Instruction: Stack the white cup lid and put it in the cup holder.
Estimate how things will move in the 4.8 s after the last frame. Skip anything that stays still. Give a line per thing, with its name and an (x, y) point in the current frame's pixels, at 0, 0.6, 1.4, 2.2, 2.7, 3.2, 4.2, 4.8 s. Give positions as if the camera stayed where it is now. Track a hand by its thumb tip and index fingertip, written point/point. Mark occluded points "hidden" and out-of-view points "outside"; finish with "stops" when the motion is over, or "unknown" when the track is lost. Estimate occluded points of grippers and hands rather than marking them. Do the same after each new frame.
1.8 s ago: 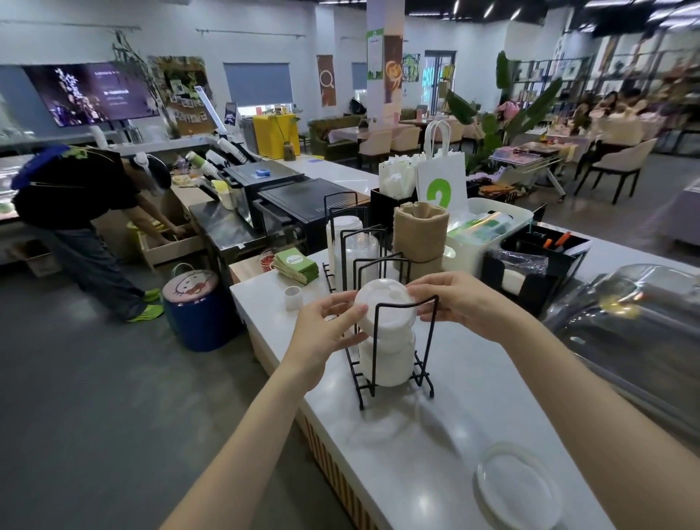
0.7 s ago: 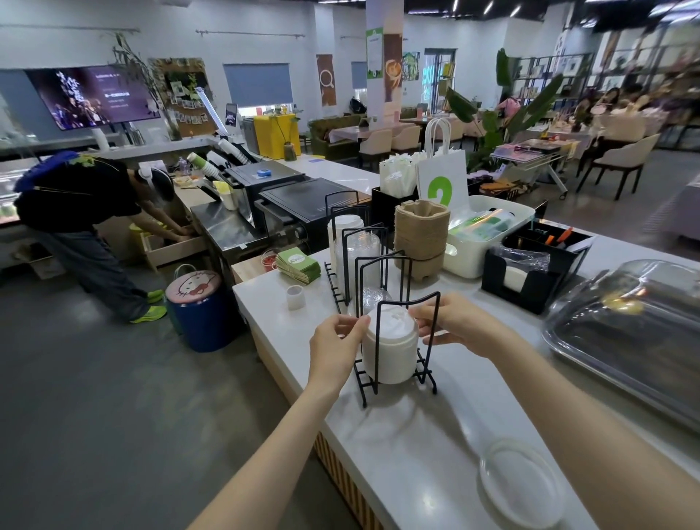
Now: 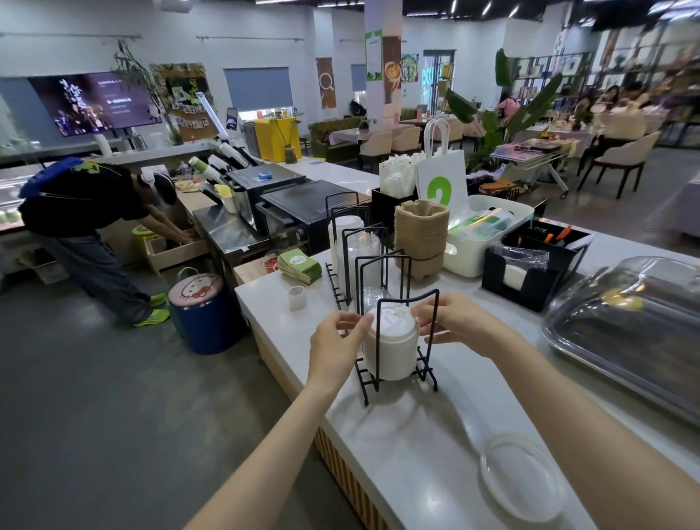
white cup lids: (522, 478) (522, 478) (525, 476) outside outside outside outside outside
left hand: (367, 310)/(362, 316) (406, 185)/(426, 197) (511, 457)/(493, 457) outside outside outside outside outside
right hand: (414, 314)/(411, 317) (485, 272)/(479, 270) (548, 464)/(542, 465) outside outside outside outside outside

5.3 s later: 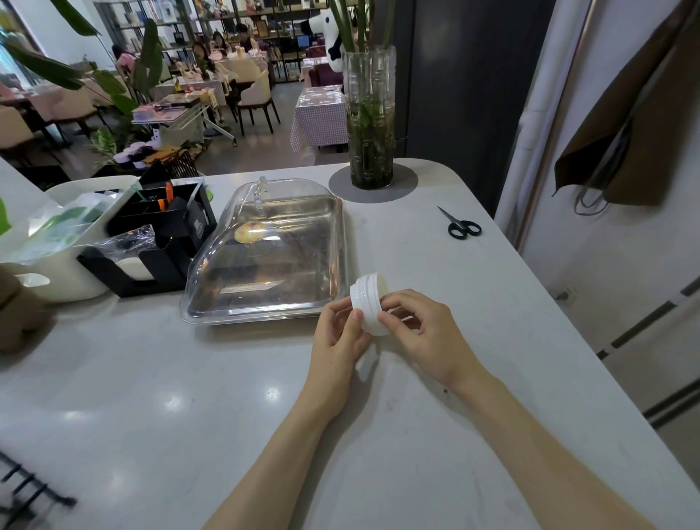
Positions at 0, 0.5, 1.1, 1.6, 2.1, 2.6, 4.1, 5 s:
white cup lids: (363, 305) (368, 301) (368, 307) (370, 305) (369, 300) (281, 324) outside outside
white cup lids: (376, 303) (383, 301) (383, 307) (386, 306) (385, 302) (294, 332) outside outside
left hand: (357, 307)/(359, 299) (358, 310)/(363, 299) (358, 302)/(362, 305) (358, 304)/(364, 304) (348, 300)/(365, 294) (262, 329)/(295, 329) outside outside
right hand: (381, 316)/(379, 317) (367, 325)/(373, 313) (370, 326)/(383, 272) (371, 330)/(379, 270) (369, 330)/(382, 263) (272, 374)/(291, 290) outside outside

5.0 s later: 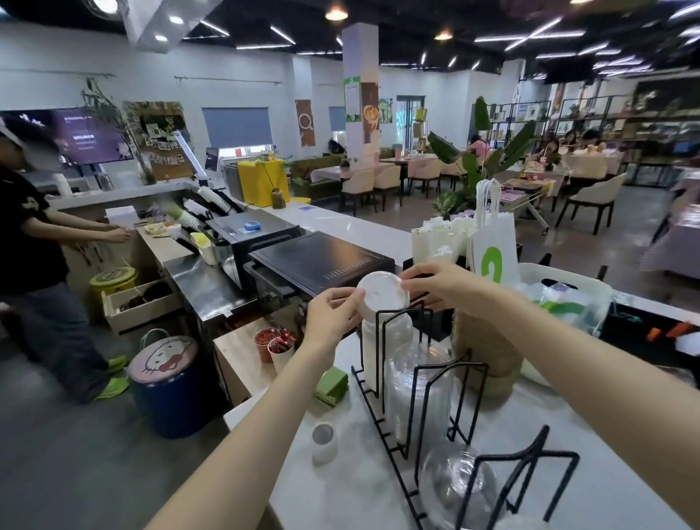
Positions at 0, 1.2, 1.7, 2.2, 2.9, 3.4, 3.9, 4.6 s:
white cup lids: (382, 295) (385, 305) (390, 309) stops
white cup lids: (384, 303) (386, 313) (391, 316) stops
left hand: (362, 290)/(358, 292) (362, 310)/(369, 312) (367, 310)/(369, 312) (364, 310)/(366, 314) (366, 311)/(366, 313) (368, 310)/(368, 314) (368, 308)/(361, 319) (370, 314)/(368, 328)
right hand: (400, 282)/(397, 282) (397, 291)/(397, 297) (404, 298)/(402, 306) (406, 302)/(407, 305) (401, 305)/(407, 303) (405, 302)/(406, 306) (398, 305)/(396, 307) (405, 303)/(405, 311)

